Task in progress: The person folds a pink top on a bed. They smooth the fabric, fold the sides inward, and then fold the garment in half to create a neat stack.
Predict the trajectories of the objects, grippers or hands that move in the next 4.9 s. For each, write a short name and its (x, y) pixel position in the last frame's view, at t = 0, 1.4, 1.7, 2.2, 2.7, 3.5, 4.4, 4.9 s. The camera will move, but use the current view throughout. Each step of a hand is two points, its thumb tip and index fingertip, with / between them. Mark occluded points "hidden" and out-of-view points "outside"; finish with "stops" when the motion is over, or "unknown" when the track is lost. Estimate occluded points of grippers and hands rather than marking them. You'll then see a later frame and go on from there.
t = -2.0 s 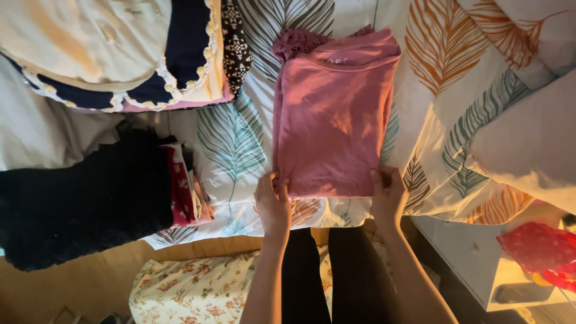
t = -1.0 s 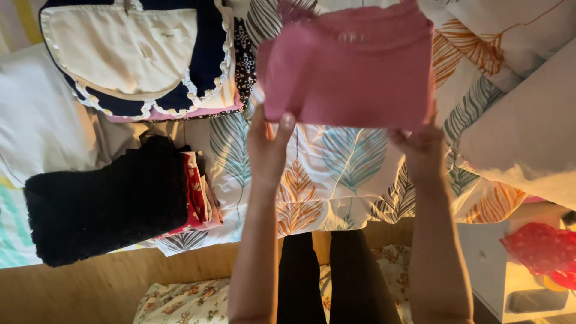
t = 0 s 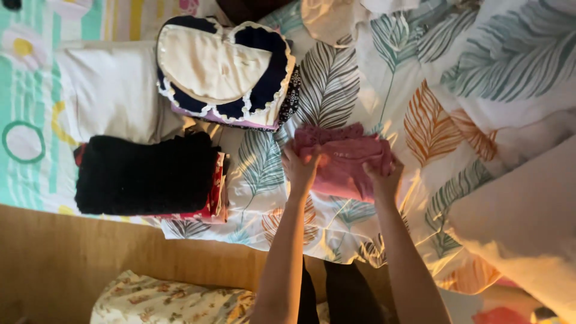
pink top with lace trim: (342, 162) (215, 66) (287, 142) (451, 321) outside outside outside outside
left hand: (320, 149)/(292, 141) (155, 66)/(133, 50) (215, 151)/(179, 113) outside outside unknown
right hand: (366, 163)/(388, 154) (274, 90)/(291, 63) (353, 166)/(401, 137) (525, 303)/outside outside outside unknown

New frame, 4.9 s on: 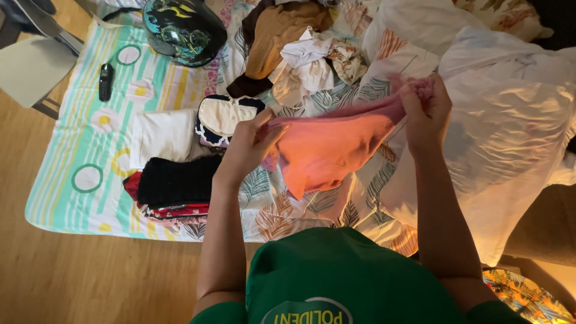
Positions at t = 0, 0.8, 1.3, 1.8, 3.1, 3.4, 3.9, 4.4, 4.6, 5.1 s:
pink top with lace trim: (337, 144) (333, 136) (337, 158) (330, 151) (298, 139) (315, 147) (325, 171) (328, 174) (331, 166) (337, 168)
left hand: (286, 132)/(276, 131) (268, 110)/(253, 100) (352, 147)/(354, 116) (340, 115)/(338, 123) (254, 100)/(256, 99) (331, 145)/(307, 104) (323, 128)/(326, 135) (334, 165)/(331, 164) (308, 141)/(304, 139) (343, 156)/(340, 142)
right hand: (406, 88)/(412, 87) (432, 96)/(433, 87) (337, 122)/(342, 112) (348, 158)/(336, 156) (364, 142)/(358, 141) (354, 144)/(352, 151) (340, 177)/(340, 169) (345, 161)/(340, 153) (363, 162)/(360, 149) (355, 163)/(362, 138)

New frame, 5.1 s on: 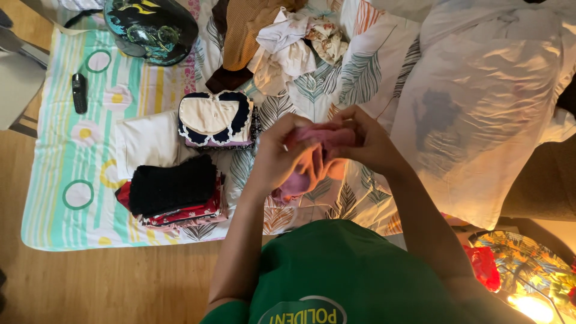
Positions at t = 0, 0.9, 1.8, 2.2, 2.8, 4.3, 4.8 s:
pink top with lace trim: (315, 157) (321, 161) (325, 167) (325, 167) (322, 164) (295, 132) (314, 156)
left hand: (318, 145)/(313, 131) (316, 133)/(315, 129) (320, 139)/(318, 125) (328, 142)/(324, 134) (325, 135)/(320, 130) (160, 79)/(168, 76) (289, 106)/(296, 105)
right hand: (333, 149)/(336, 123) (354, 130)/(345, 129) (344, 136)/(338, 132) (338, 132)/(336, 128) (337, 127)/(338, 124) (387, 126)/(391, 116) (323, 129)/(320, 111)

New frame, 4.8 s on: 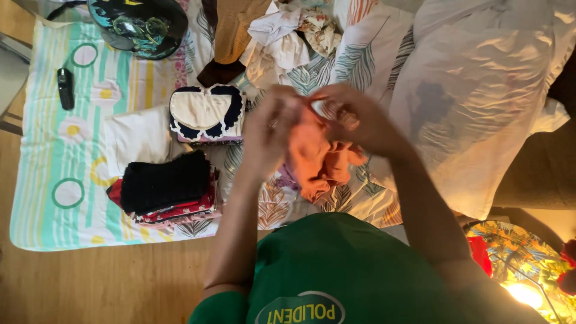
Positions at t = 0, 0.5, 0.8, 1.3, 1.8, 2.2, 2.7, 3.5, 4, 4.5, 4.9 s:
pink top with lace trim: (313, 151) (325, 148) (321, 148) (327, 142) (329, 135) (329, 138) (325, 140) (323, 139) (315, 130) (315, 146) (332, 125)
left hand: (289, 99)/(295, 99) (321, 124)/(316, 123) (319, 111)/(319, 115) (320, 132)/(326, 126) (313, 128)/(316, 118) (307, 152)/(302, 150) (303, 152)/(304, 141) (292, 145)/(295, 145) (299, 145)/(296, 137) (272, 161)/(262, 150) (298, 150)/(296, 152)
right hand: (323, 124)/(319, 105) (357, 102)/(351, 113) (354, 93)/(346, 100) (364, 96)/(365, 93) (361, 106)/(352, 94) (371, 131)/(362, 124) (367, 125)/(361, 109) (355, 135)/(345, 103) (334, 138)/(329, 109) (356, 142)/(355, 121) (367, 105)/(371, 94)

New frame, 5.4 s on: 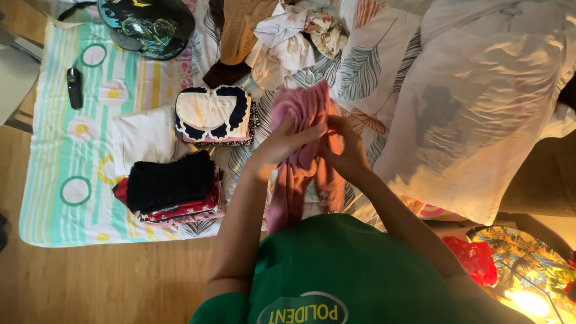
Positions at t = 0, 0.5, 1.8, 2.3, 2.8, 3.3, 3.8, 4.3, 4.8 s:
pink top with lace trim: (306, 153) (324, 147) (320, 150) (301, 133) (285, 133) (282, 148) (313, 134) (310, 137) (319, 149)
left hand: (324, 129)/(318, 125) (302, 136)/(315, 134) (325, 141)/(316, 107) (285, 93)/(294, 92) (240, 86)/(257, 88) (200, 102)/(201, 88) (220, 137)/(201, 121) (192, 140)/(182, 139) (225, 149)/(218, 132)
right hand: (321, 143)/(326, 123) (345, 110)/(345, 102) (320, 113)/(319, 112) (310, 161)/(317, 146) (326, 156)/(322, 145) (345, 126)/(344, 118) (431, 90)/(430, 73) (434, 101)/(444, 93) (438, 87)/(451, 67)

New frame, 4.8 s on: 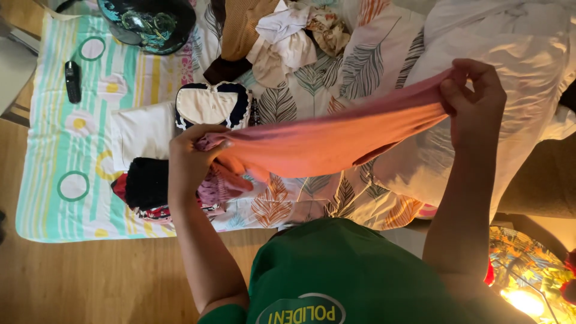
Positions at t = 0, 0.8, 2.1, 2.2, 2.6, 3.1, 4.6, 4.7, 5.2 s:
pink top with lace trim: (324, 144) (299, 156) (329, 158) (328, 159) (317, 121) (308, 136) (311, 153) stops
left hand: (230, 142)/(224, 125) (232, 147)/(227, 138) (219, 172)/(226, 149) (241, 156)/(241, 142) (268, 84)/(263, 84) (279, 174)/(258, 162) (296, 188)/(294, 179) (307, 189)/(308, 182) (305, 183)/(308, 176)
right hand: (444, 85)/(458, 65) (416, 112)/(421, 88) (492, 123)/(491, 117) (473, 111)/(472, 113) (383, 70)/(388, 69) (368, 180)/(373, 172) (361, 192)/(364, 193) (354, 195)/(358, 197) (365, 192)/(370, 183)

